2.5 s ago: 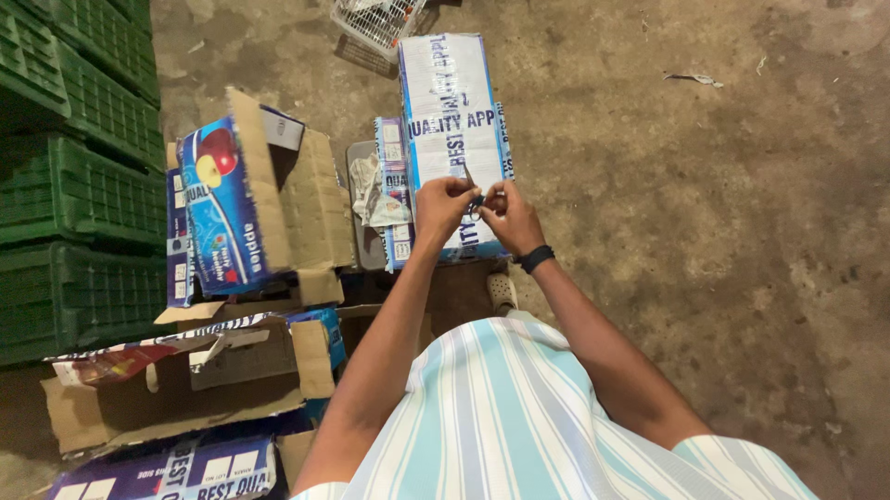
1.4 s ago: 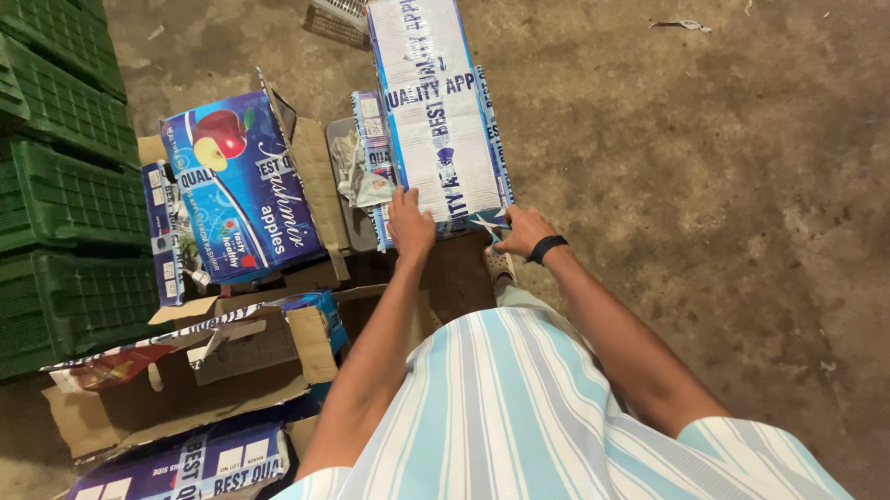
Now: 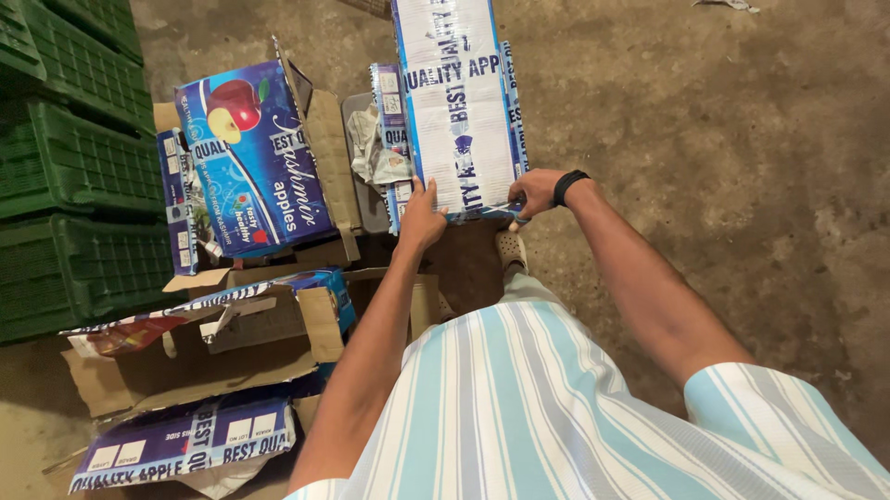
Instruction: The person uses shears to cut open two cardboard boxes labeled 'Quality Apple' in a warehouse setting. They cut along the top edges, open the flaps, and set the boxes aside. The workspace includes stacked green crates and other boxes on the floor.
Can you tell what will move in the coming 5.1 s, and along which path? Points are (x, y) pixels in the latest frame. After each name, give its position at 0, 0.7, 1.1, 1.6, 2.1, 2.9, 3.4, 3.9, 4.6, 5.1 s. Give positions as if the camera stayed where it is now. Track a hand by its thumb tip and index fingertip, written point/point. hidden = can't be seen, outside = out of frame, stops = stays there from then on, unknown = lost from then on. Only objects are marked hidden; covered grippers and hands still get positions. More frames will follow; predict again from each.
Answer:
blue-handled scissors: (503, 210) (504, 208) (501, 211) (506, 208) (506, 213) (487, 224) (492, 222) (492, 227) (501, 232) (477, 240)
right hand: (521, 221)/(514, 202) (515, 224)/(513, 206) (514, 229)/(517, 213) (521, 214)/(515, 209) (518, 219)/(507, 215) (478, 247)/(515, 228) (497, 229)/(511, 215) (493, 237)/(503, 220) (484, 260)/(518, 244) (460, 230)/(471, 255)

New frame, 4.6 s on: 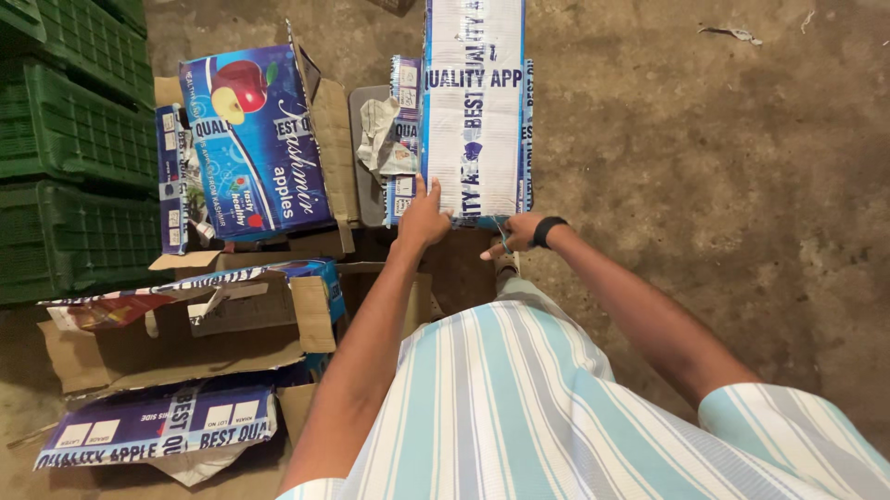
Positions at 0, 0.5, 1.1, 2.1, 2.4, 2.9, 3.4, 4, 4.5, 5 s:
blue-handled scissors: (502, 233) (478, 240) (480, 242) (511, 173) (515, 190) (518, 239) (502, 224) (502, 223) (498, 218) (492, 209)
left hand: (451, 211)/(435, 176) (445, 210)/(437, 175) (445, 209)/(440, 175) (447, 215)/(439, 176) (465, 213)/(441, 173) (479, 220)/(478, 226) (440, 214)/(444, 220) (439, 196)/(414, 187) stops
right hand: (483, 260)/(517, 246) (461, 228)/(469, 254) (469, 222)/(469, 250) (490, 168)/(495, 187) (497, 188)/(504, 178) (503, 242)/(516, 245) (494, 247)/(518, 220) (494, 246)/(520, 226) (493, 243)/(510, 225) (512, 213)/(510, 214)

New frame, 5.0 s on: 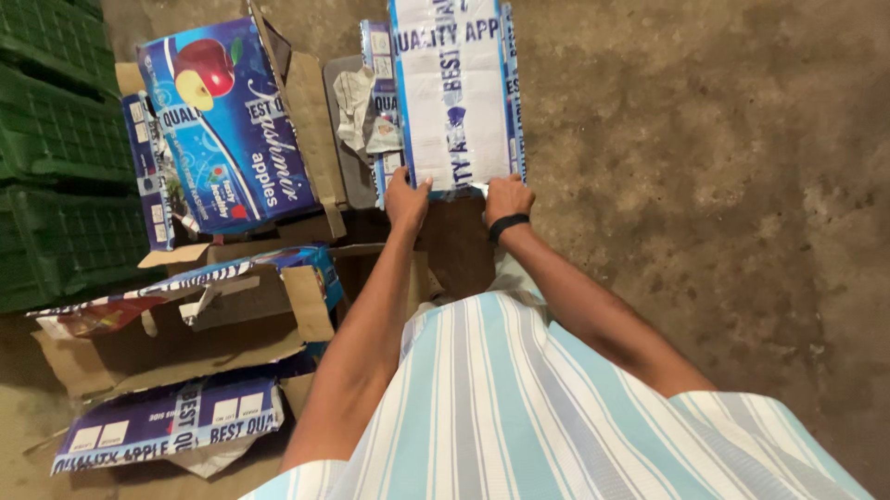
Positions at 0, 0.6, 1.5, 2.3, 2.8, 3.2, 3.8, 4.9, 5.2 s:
blue-handled scissors: (483, 187) (480, 199) (479, 199) (476, 196) (473, 205) (471, 201) (491, 199) (476, 205) (481, 187)
right hand: (503, 190)/(501, 191) (498, 212)/(501, 202) (490, 211)/(494, 199) (474, 221)/(493, 190) (462, 233)/(490, 206) (452, 221)/(488, 205) (465, 202)/(480, 216) (464, 203)/(456, 215) (496, 153)/(470, 190)

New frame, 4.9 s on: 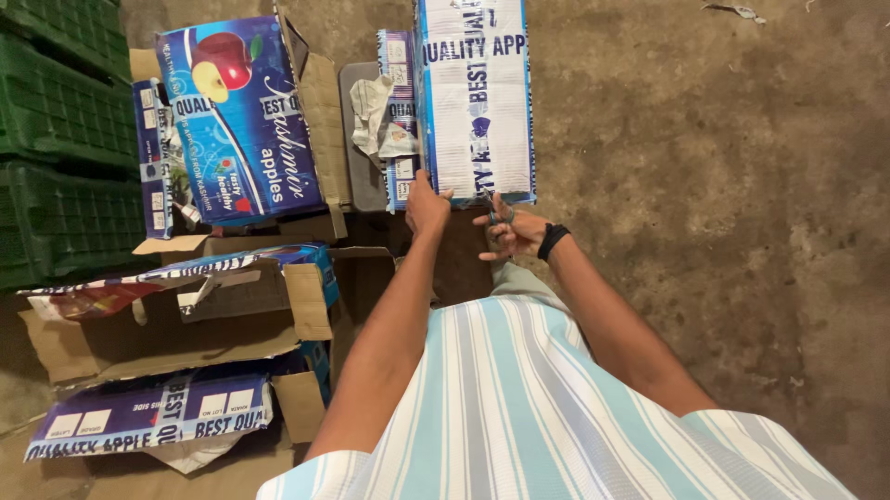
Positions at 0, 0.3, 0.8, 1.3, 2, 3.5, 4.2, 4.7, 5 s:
blue-handled scissors: (495, 215) (500, 199) (495, 199) (514, 225) (498, 206) (489, 196) (490, 202) stops
left hand: (449, 192)/(426, 177) (447, 194)/(425, 179) (476, 210)/(457, 162) (476, 203)/(472, 169) (468, 194)/(464, 173) (439, 194)/(449, 166) (448, 190)/(447, 166) stops
right hand: (484, 213)/(473, 224) (517, 167)/(488, 201) (475, 187)/(484, 201) (498, 243)/(521, 216) (504, 229)/(519, 208) (508, 191)/(508, 195) (494, 216)/(507, 207) (504, 198)/(503, 205) (497, 207)/(501, 211)

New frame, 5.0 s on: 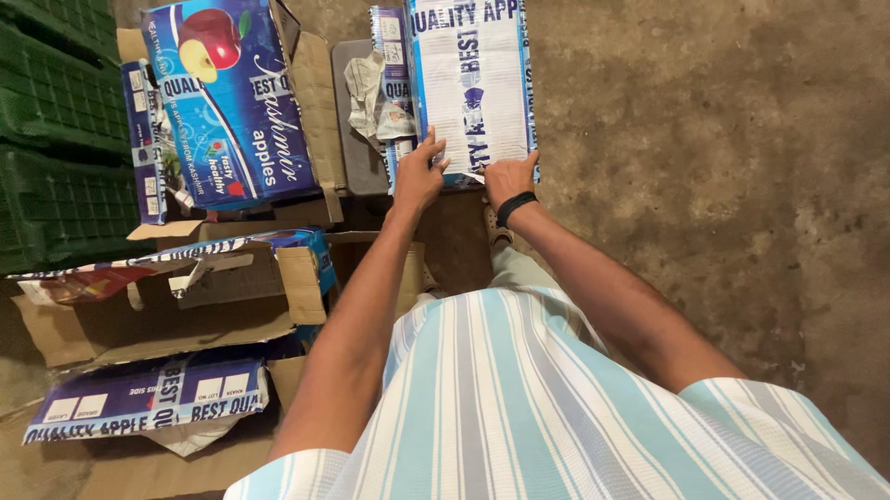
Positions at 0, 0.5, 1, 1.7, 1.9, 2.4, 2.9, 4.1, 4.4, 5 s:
blue-handled scissors: (480, 178) (525, 220) (570, 270) (515, 129) (495, 94) (524, 51) (521, 42) outside (544, 26) (519, 96)
blue apple box with white taped top: (470, 62) (475, 63) (480, 61) (461, 31) (458, 28) (481, 37) (479, 42) (464, 13) (479, 29) (481, 41)
left hand: (447, 163)/(442, 140) (451, 189)/(452, 143) (461, 169)/(471, 141) (440, 126)/(464, 103) (437, 133)/(464, 111) (463, 74)/(464, 50) (455, 71)/(465, 40) outside (460, 37)/(464, 24) (465, 77)/(468, 55)
right hand: (494, 181)/(498, 185) (516, 237)/(531, 223) (554, 277)/(579, 278) (496, 139)/(509, 99) (489, 117)/(490, 69) (502, 80)/(513, 23) (499, 77)/(510, 32) outside (515, 46)/outside (519, 77)/(515, 121)

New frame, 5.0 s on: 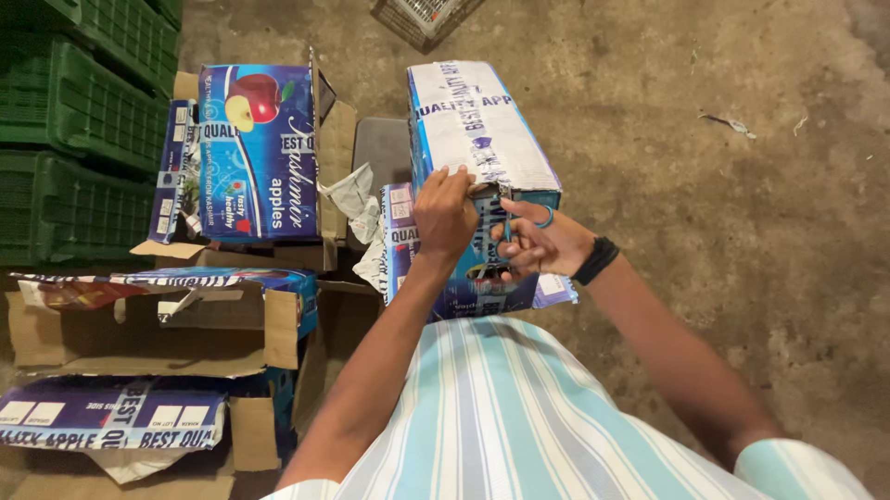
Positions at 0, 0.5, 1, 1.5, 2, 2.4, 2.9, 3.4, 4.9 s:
blue-handled scissors: (508, 217) (500, 230) (492, 252) (490, 263) (489, 264) (493, 265) (490, 285) (502, 240) (487, 226)
left hand: (461, 190)/(467, 173) (455, 219)/(464, 205) (457, 236)/(468, 219) (457, 247)/(470, 227) (456, 249)/(467, 233) (459, 244)/(473, 228) (448, 231)/(461, 217) (438, 224)/(453, 212) (447, 232)/(458, 221)
right hand: (509, 201)/(501, 237) (492, 214)/(497, 247) (488, 225)/(486, 262) (481, 245)/(489, 278) (472, 263)/(487, 284) (484, 252)/(488, 277) (468, 296)/(472, 271) (482, 250)/(501, 209) (502, 185)/(489, 246)

